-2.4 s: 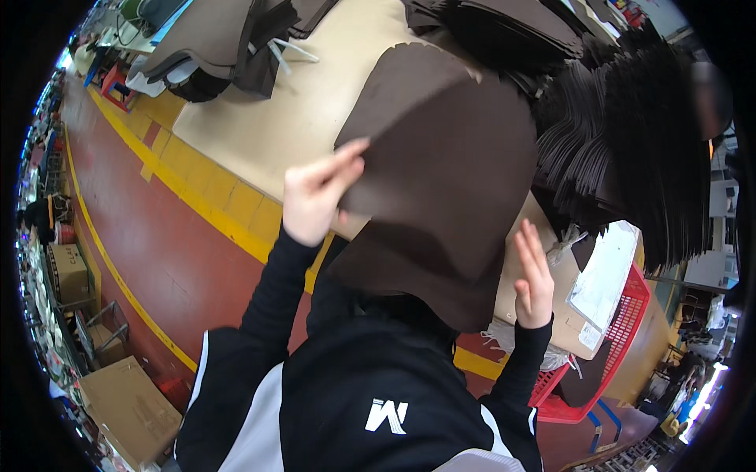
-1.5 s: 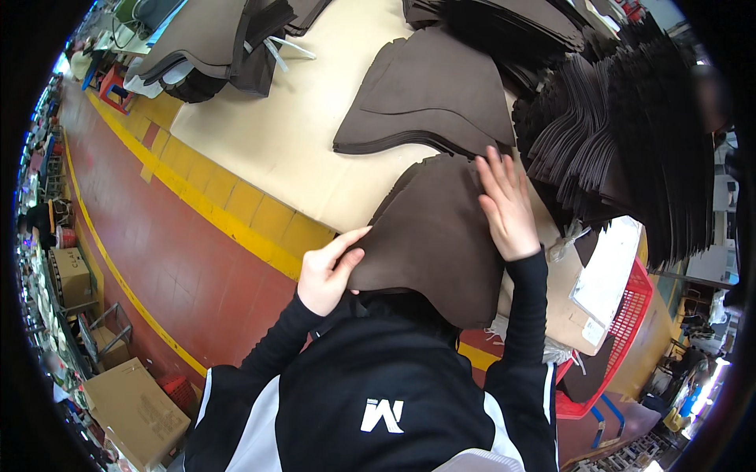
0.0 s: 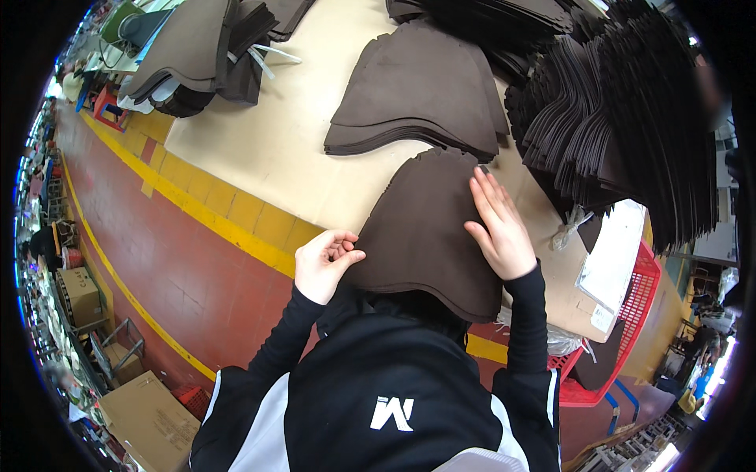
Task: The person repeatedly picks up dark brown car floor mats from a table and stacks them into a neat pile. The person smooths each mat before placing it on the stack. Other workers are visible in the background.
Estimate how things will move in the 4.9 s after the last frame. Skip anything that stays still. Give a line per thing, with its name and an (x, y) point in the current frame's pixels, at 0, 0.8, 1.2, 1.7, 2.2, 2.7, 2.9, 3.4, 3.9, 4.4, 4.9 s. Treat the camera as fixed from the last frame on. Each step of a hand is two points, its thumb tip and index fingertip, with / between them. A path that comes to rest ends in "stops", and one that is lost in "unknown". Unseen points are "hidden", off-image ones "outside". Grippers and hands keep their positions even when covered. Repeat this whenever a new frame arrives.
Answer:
dark brown mat: (430, 230) (424, 222) (296, 181) (253, 162) stops
left hand: (361, 255)/(352, 240) (350, 232)/(344, 227) (222, 201)/(218, 185) (300, 208)/(296, 184) (359, 251)/(353, 226) (357, 248)/(355, 231) (356, 234)/(356, 217) (356, 222)/(359, 208) (349, 219)/(356, 209) (361, 224)/(363, 212) (363, 225)/(366, 210)
right hand: (464, 226)/(472, 179) (437, 252)/(442, 201) (434, 317)/(421, 265) (420, 269)/(407, 221) (434, 201)/(437, 149) (411, 355)/(387, 289) (442, 251)/(441, 171) (388, 334)/(380, 270) (425, 409)/(373, 340) (406, 247)/(396, 194) (462, 156)/(469, 114)

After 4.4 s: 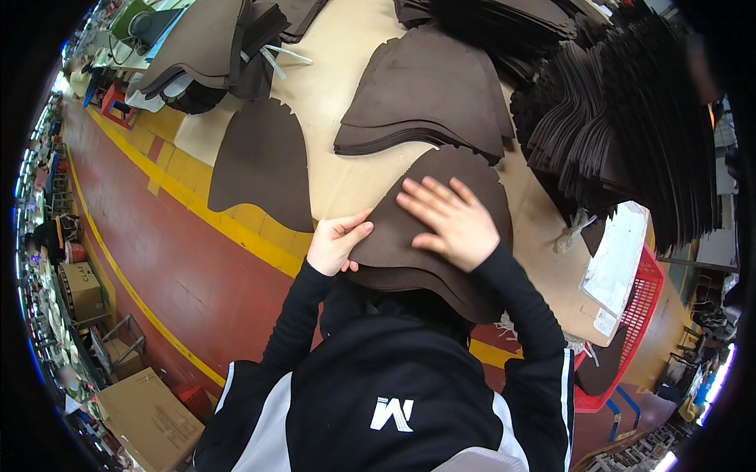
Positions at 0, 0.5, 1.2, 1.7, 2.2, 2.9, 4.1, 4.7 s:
dark brown mat: (435, 218) (434, 221) (433, 223) (306, 155) (269, 152) stops
left hand: (369, 223)/(371, 212) (370, 224)/(373, 211) (374, 227)/(373, 208) (243, 191)/(238, 173) (220, 171)/(212, 160) (380, 262)/(376, 225) (365, 218)/(372, 198) (372, 231)/(381, 210)
right hand: (412, 246)/(404, 194) (469, 158)/(476, 117) (423, 235)/(436, 173) (442, 311)/(440, 241) (454, 247)/(458, 194) (406, 345)/(398, 286) (403, 328)/(397, 264) (446, 221)/(445, 176)

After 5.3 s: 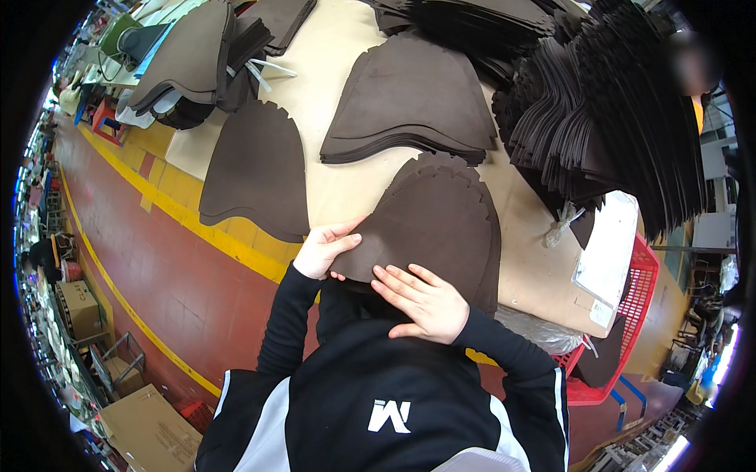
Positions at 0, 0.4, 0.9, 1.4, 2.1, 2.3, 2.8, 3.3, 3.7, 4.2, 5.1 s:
dark brown mat: (423, 238) (421, 245) (422, 242) (425, 239) (424, 88) (416, 85) (416, 85) hidden hidden hidden hidden
dark brown mat: hidden hidden hidden hidden (428, 231) (428, 231) (428, 226) (436, 117) (409, 79) (409, 79) hidden
dark brown mat: hidden hidden hidden hidden hidden hidden hidden (428, 244) (428, 244) (433, 215) (410, 83)
left hand: (357, 236)/(367, 219) (357, 235)/(365, 217) (358, 242)/(365, 216) (358, 240)/(363, 215) (351, 99)/(341, 67) (356, 164)/(356, 135) (365, 260)/(358, 240) (352, 145)/(343, 107) (364, 227)/(349, 191) (379, 243)/(371, 204) (393, 257)/(377, 214)
right hand: (388, 337)/(376, 281) (460, 203)/(466, 161) (406, 280)/(392, 235) (379, 323)/(359, 273) (477, 284)/(501, 221) (420, 329)/(408, 277) (437, 190)/(433, 150) (505, 257)/(510, 204) (415, 280)/(398, 243) (464, 175)/(466, 131) (426, 216)/(408, 189)

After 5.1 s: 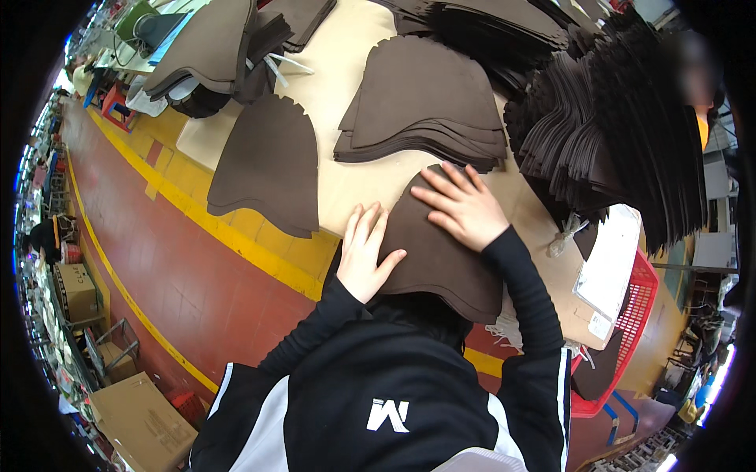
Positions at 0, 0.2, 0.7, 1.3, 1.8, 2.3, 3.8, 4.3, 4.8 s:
dark brown mat: (437, 240) (439, 232) (432, 98) (418, 99) (418, 99) (418, 99) hidden hidden hidden
dark brown mat: hidden hidden (438, 235) (438, 235) (438, 235) (439, 235) (425, 97) hidden hidden
dark brown mat: hidden hidden hidden hidden hidden hidden (442, 232) (429, 92) (429, 92)
left hand: (398, 254)/(385, 210) (398, 251)/(389, 208) (400, 135)/(387, 81) (490, 329)/(499, 317) (499, 359)/(513, 307) (389, 268)/(379, 231) (370, 251)/(376, 216) (350, 137)/(320, 101) (383, 248)/(383, 217)
right hand: (433, 215)/(416, 188) (453, 176)/(443, 147) (582, 318)/(603, 260) (622, 319)/(641, 302) (615, 289)/(620, 263) (415, 248)/(402, 217) (507, 201)/(508, 178) (441, 293)/(435, 261) (466, 188)/(461, 160)

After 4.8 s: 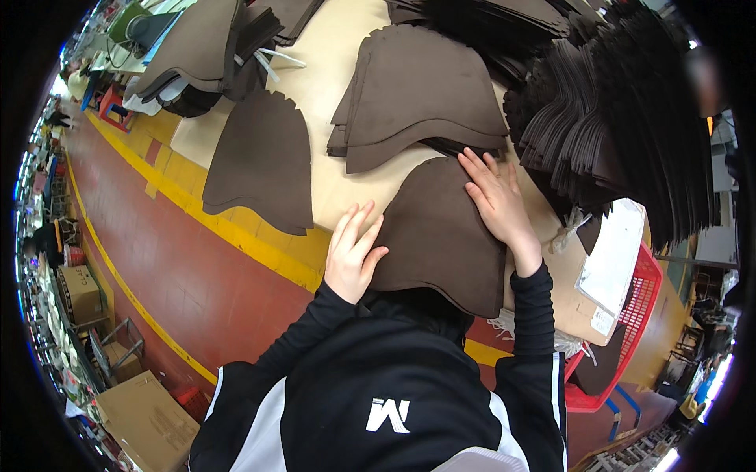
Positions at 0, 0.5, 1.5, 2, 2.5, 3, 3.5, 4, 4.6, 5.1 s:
dark brown mat: (439, 232) (428, 115) (432, 98) stops
dark brown mat: hidden (430, 243) (452, 223) (436, 223) (307, 160) (270, 140) stops
left hand: (381, 248)/(380, 217) (354, 141)/(348, 99) (384, 253)/(387, 224) (370, 231)/(369, 207) (230, 200)/(220, 176) (385, 265)/(382, 235) (383, 259)/(376, 237) (384, 255)/(377, 233) (386, 249)/(379, 232) (381, 244)/(378, 236)
right hand: (466, 186)/(460, 157) (496, 251)/(502, 215) (523, 227)/(525, 201) (389, 282)/(398, 219) (494, 312)/(477, 270) (418, 265)/(437, 204) (407, 321)/(402, 274) (476, 222)/(487, 183) (473, 197)/(485, 161) (404, 360)/(383, 318)

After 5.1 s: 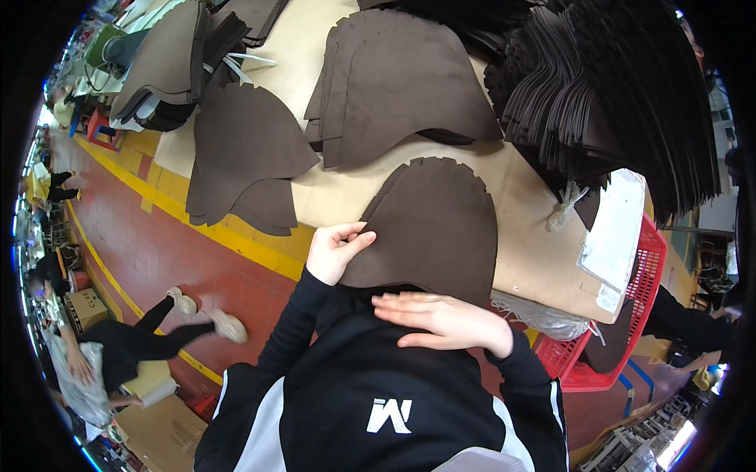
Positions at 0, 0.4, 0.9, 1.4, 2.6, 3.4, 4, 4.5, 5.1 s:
dark brown mat: (428, 229) (426, 227) (423, 221) (419, 225) (404, 61) hidden hidden hidden hidden
left hand: (371, 236)/(367, 228) (370, 235)/(366, 226) (375, 235)/(369, 223) (371, 237)/(372, 229) (380, 253)/(367, 206) (376, 219)/(361, 177) (382, 246)/(371, 212) (377, 235)/(367, 208) (371, 231)/(364, 212)
right hand: (402, 354)/(377, 312) (392, 267)/(397, 205) (436, 211)/(425, 180) (410, 230)/(393, 202) (452, 176)/(441, 148) (412, 280)/(393, 254) (482, 180)/(480, 152) (409, 247)/(411, 190) (425, 237)/(425, 187)

